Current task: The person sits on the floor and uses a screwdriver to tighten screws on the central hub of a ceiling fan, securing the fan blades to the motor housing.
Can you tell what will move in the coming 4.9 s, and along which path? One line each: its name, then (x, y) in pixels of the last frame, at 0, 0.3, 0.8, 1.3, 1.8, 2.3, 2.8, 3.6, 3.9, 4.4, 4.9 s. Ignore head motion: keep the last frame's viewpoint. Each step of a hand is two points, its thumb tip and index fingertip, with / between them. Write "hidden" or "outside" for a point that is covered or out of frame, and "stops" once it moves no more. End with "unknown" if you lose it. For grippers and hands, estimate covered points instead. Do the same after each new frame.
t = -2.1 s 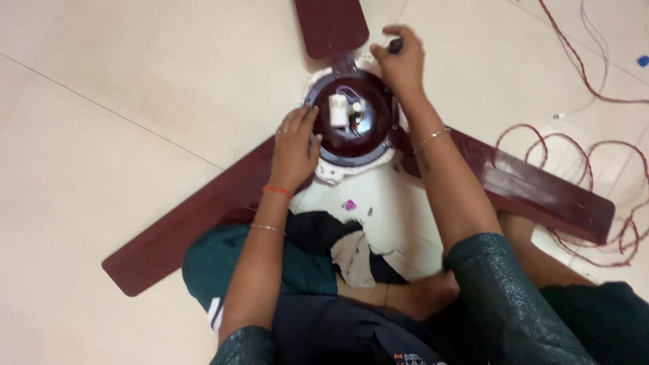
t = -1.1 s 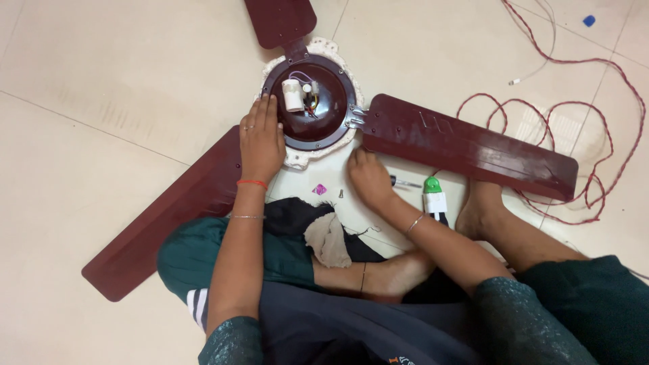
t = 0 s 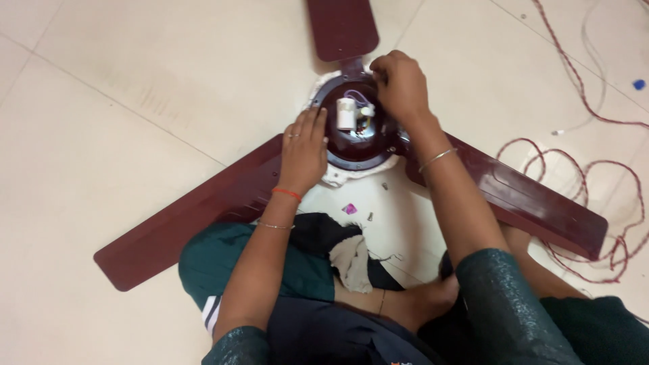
black-handled screwdriver: (380, 78) (374, 83) (374, 86) (375, 87) (376, 88) (376, 86) (376, 84) (416, 70) (418, 48) (380, 41) (377, 42)
right hand: (379, 74)/(375, 70) (369, 72)/(362, 65) (368, 80)/(358, 68) (367, 81)/(358, 70) (367, 82)/(357, 72) (359, 77)/(362, 74) (357, 77)/(360, 73) (403, 73)/(412, 46) (406, 40)/(420, 18) (374, 39)/(383, 6) (369, 40)/(380, 1)

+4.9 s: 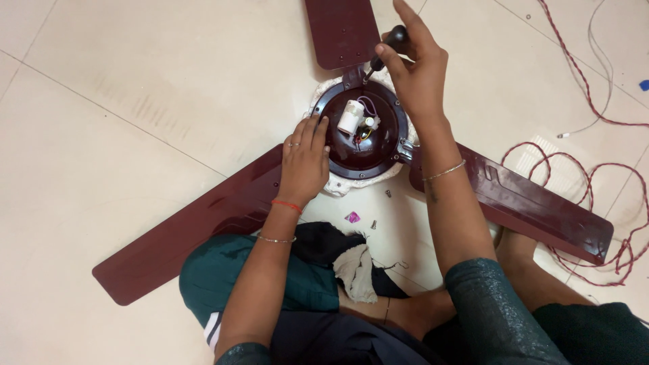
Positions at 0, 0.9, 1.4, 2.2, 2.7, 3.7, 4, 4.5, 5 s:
black-handled screwdriver: (388, 48) (371, 52) (377, 56) (379, 46) (397, 66) (379, 65) (368, 68) (384, 67) (384, 64)
right hand: (380, 46)/(394, 5) (363, 50)/(371, 22) (375, 53)/(380, 16) (359, 36)/(382, 34) (392, 47)/(396, 49) (374, 67)/(391, 29) (359, 65)/(373, 49) (375, 65)/(396, 39) (374, 67)/(393, 38)

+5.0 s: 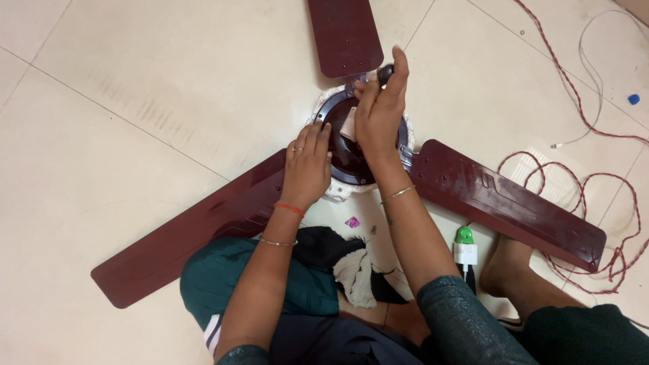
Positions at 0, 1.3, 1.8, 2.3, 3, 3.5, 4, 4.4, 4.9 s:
black-handled screwdriver: (383, 76) (386, 79) (373, 89) (377, 80) (395, 76) (387, 70) stops
white cylindrical fan capacitor: (349, 124) (349, 124) (349, 124) (349, 124) (368, 119) (376, 125) (377, 135) (373, 141) (367, 146)
right hand: (373, 78)/(392, 51) (374, 82)/(402, 51) (354, 80)/(384, 54) (365, 76)/(394, 44) (396, 69)/(412, 44) (391, 58)/(402, 36) (386, 63)/(399, 60) (402, 69)/(413, 33) (390, 69)/(401, 31)

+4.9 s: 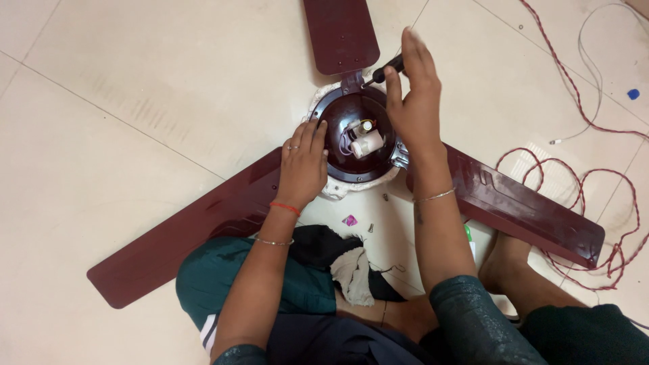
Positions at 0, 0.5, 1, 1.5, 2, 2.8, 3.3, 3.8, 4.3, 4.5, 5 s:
black-handled screwdriver: (388, 69) (388, 67) (389, 71) (393, 67) (408, 70) (396, 76) (401, 74) (396, 78) (397, 84) (398, 82) (400, 79)
white cylindrical fan capacitor: (367, 144) (359, 145) (354, 142) (349, 135) stops
right hand: (390, 65)/(402, 26) (394, 60)/(401, 26) (385, 65)/(398, 47) (391, 62)/(409, 48) (397, 70)/(444, 47) (395, 82)/(430, 55) (405, 78)/(438, 53) (395, 79)/(425, 54) (389, 79)/(428, 58) (397, 83)/(434, 56) (398, 82)/(434, 59)

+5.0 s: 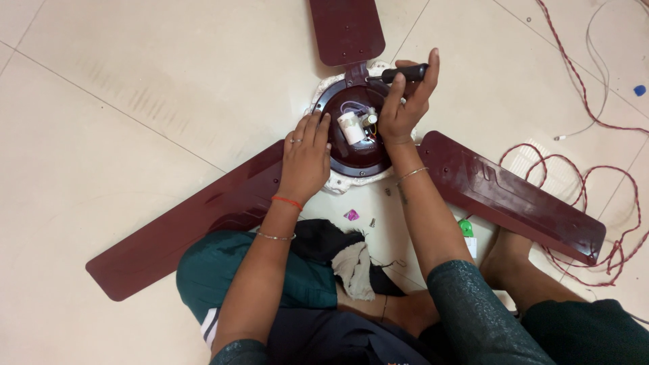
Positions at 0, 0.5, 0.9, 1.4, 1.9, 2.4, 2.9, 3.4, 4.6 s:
black-handled screwdriver: (402, 74) (399, 71) (391, 71) (384, 41) (389, 48) (378, 57) (387, 61) (390, 56) (391, 183)
right hand: (400, 78)/(436, 55) (399, 75)/(434, 54) (392, 78)/(423, 49) (377, 38)/(399, 7) (383, 52)/(398, 16) (357, 59)/(380, 52) (382, 60)/(393, 26) (375, 51)/(399, 47) (372, 195)/(369, 192)

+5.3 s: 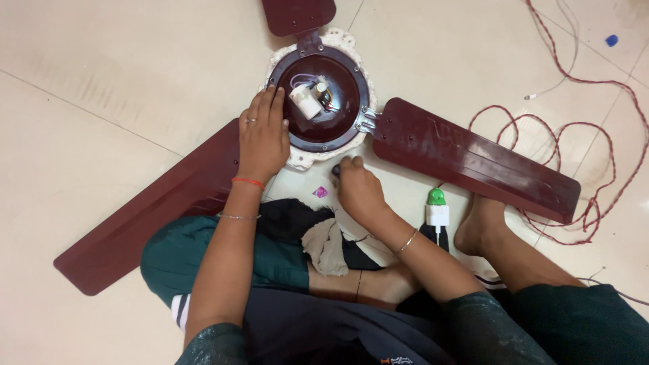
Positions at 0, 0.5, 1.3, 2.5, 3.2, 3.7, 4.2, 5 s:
black-handled screwdriver: (337, 171) hidden hidden (374, 256) (374, 256) (374, 256) (362, 240) (345, 216)
right hand: (343, 189)/(348, 163) (381, 167)/(377, 154) (394, 119)/(434, 94) (353, 198)/(357, 166) (362, 224)/(361, 222) (361, 242)/(365, 239) (360, 255)/(360, 248) (350, 212)/(348, 205)

